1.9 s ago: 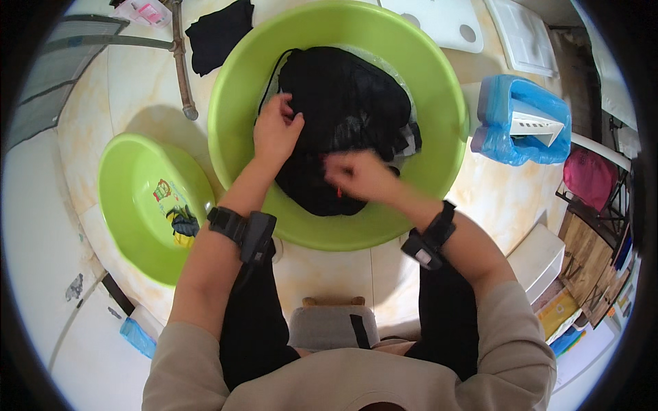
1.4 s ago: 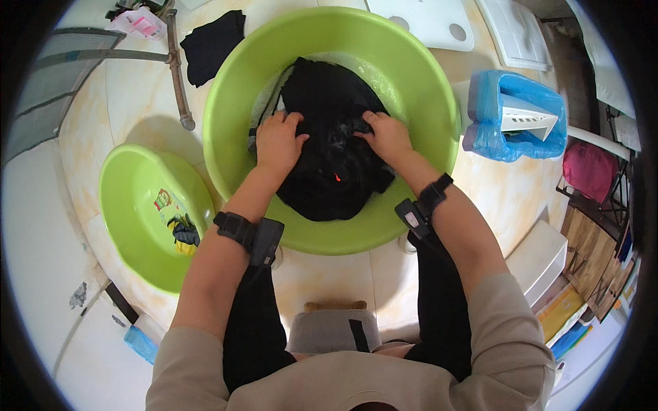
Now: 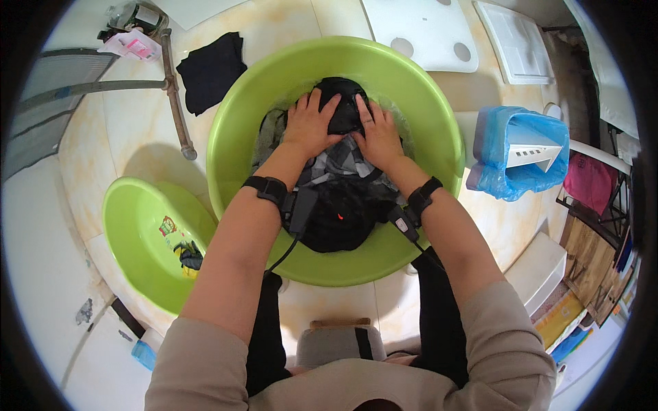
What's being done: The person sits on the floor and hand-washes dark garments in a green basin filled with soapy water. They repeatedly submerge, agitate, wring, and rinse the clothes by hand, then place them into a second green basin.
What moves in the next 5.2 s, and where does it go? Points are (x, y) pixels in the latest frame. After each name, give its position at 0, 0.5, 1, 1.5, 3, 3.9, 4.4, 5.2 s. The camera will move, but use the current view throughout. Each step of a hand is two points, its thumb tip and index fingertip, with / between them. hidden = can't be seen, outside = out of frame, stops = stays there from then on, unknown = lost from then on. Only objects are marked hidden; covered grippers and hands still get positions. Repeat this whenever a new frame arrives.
black garment with thin straps: (339, 103) (331, 134) (307, 118) (330, 135) (299, 122) (334, 158) (371, 233) (359, 258)
left hand: (337, 134)/(341, 95) (295, 127)/(287, 134) (289, 95)/(296, 101) (315, 114)/(321, 124) (282, 102)/(301, 104) (297, 155)/(295, 137) (338, 219)/(360, 166) (370, 267)/(361, 224)
right hand: (356, 134)/(360, 97) (371, 136)/(386, 135) (308, 126)/(314, 113) (339, 101)/(349, 101) (295, 131)/(304, 120) (370, 171)/(360, 149) (380, 247)/(357, 199) (386, 263)/(389, 231)

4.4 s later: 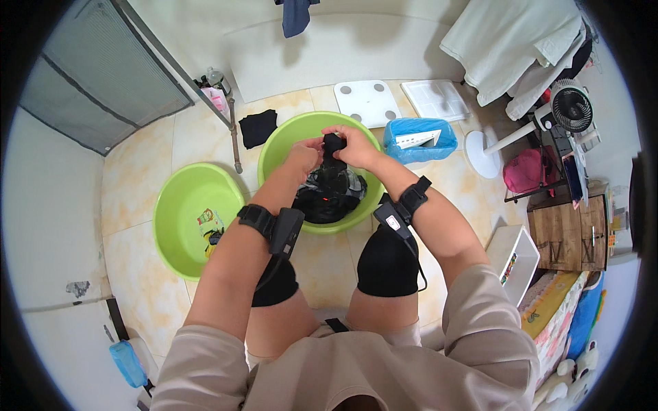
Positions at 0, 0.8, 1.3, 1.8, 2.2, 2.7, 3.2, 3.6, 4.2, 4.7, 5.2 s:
black garment with thin straps: (332, 159) (326, 156) (323, 156) (342, 157) (336, 155) (309, 154) (322, 160) (332, 155) (324, 143) (318, 160) (317, 163)
left hand: (320, 156)/(327, 140) (328, 148)/(326, 147) (309, 146)/(309, 142) (341, 152)/(338, 141) (331, 139)/(333, 139) (294, 133)/(301, 132) (307, 146)/(307, 142) (334, 177)/(326, 142) (317, 125)/(324, 131) (317, 126)/(323, 129) (320, 132)/(321, 140)
right hand: (333, 153)/(324, 135) (337, 159)/(335, 146) (326, 131)/(324, 141) (339, 135)/(336, 141) (341, 125)/(336, 147) (318, 166)/(323, 157) (334, 160)/(335, 152) (330, 149)/(332, 134) (335, 118)/(341, 133) (320, 131)/(323, 138) (314, 132)/(319, 147)

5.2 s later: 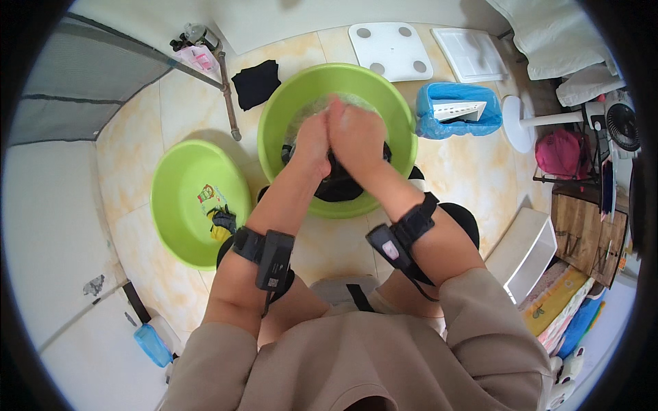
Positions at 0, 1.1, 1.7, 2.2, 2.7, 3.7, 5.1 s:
black garment with thin straps: (332, 154) (306, 122) (327, 149) (329, 147) (323, 133) (341, 150) (364, 167)
left hand: (335, 107)/(337, 118) (304, 96)/(311, 112) (315, 108)/(323, 116) (324, 106)/(331, 116) (320, 104)/(328, 112) (334, 115)/(341, 117) (355, 168)/(350, 158)
right hand: (327, 112)/(335, 130) (289, 119)/(298, 133) (336, 94)/(330, 117) (325, 116)/(326, 134) (324, 118)/(324, 138) (333, 128)/(335, 141) (356, 157)/(361, 151)

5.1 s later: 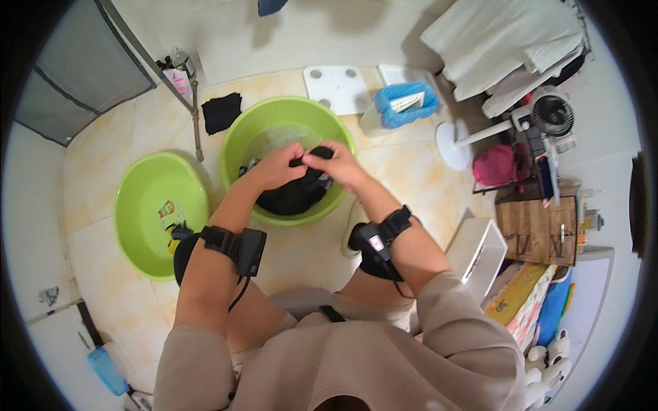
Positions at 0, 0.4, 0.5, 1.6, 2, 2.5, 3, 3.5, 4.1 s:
black garment with thin straps: (311, 167) (309, 156) (309, 153) (279, 140) (277, 140) (277, 134) (288, 148) (278, 143) (288, 171)
left hand: (303, 170)/(299, 162) (294, 156)/(294, 151) (292, 147)/(296, 145) (267, 112)/(280, 126) (273, 120)/(282, 124) (278, 117)/(286, 123) (278, 108)/(289, 118) (266, 135)/(275, 145) (289, 165)/(305, 170)
right hand: (304, 158)/(308, 155) (307, 131)/(320, 131) (308, 131)/(317, 127) (272, 143)/(274, 142) (275, 131)/(276, 148) (271, 122)/(272, 143) (290, 107)/(288, 119) (281, 141)/(281, 130) (299, 191)/(301, 178)

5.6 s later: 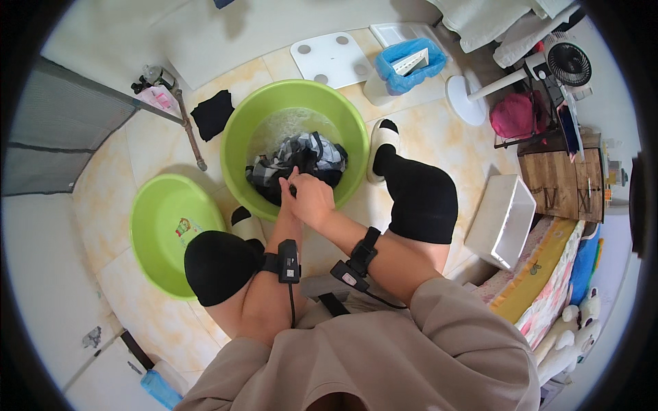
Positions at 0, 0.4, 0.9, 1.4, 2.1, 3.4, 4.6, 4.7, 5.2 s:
black garment with thin straps: (295, 185) (310, 177) (310, 164) (297, 167) (308, 171) (314, 168) (310, 172) (318, 178) (313, 161)
left hand: (291, 168)/(309, 167) (297, 167)/(313, 166) (294, 154)/(314, 156) (304, 156)/(317, 159) (303, 161)/(313, 161) (313, 160)/(321, 159) (309, 163)/(318, 163) (314, 164)/(321, 164) (316, 174)/(312, 168)
right hand: (286, 181)/(296, 186) (305, 181)/(315, 165) (301, 165)/(307, 176) (299, 166)/(308, 174) (296, 145)/(308, 155) (303, 145)/(313, 154) (305, 169)/(312, 177) (313, 156)/(322, 164) (327, 146)/(327, 153)

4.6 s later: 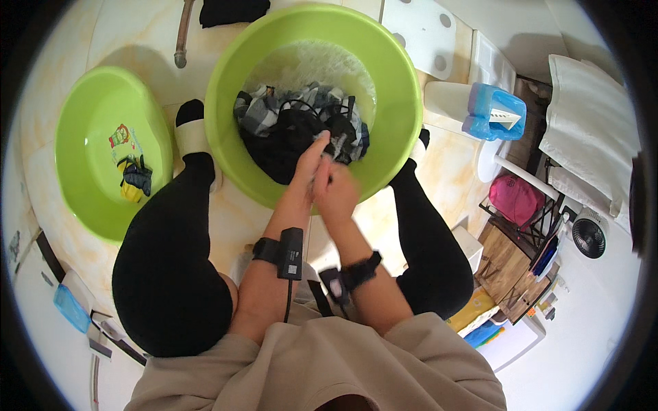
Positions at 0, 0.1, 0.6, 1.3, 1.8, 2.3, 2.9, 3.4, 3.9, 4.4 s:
black garment with thin straps: (325, 152) (329, 162) (331, 133) (349, 126) (351, 149) (337, 135) (338, 147) (346, 141) (339, 137) (337, 124)
left hand: (329, 137)/(337, 141) (334, 143)/(340, 146) (330, 159)/(327, 145) (313, 137)/(309, 157) (336, 114)/(350, 119) (334, 120)/(349, 121) (339, 128)/(349, 135) (347, 129)/(355, 142) (349, 125)/(354, 144) (356, 146)/(345, 141)
right hand: (326, 154)/(326, 163) (341, 135)/(342, 148) (359, 126)/(349, 128) (381, 112)/(371, 112) (344, 171)/(352, 166) (326, 138)/(336, 146) (342, 130)/(346, 141) (356, 124)/(354, 138) (349, 133)/(347, 145) (362, 100)/(357, 110)

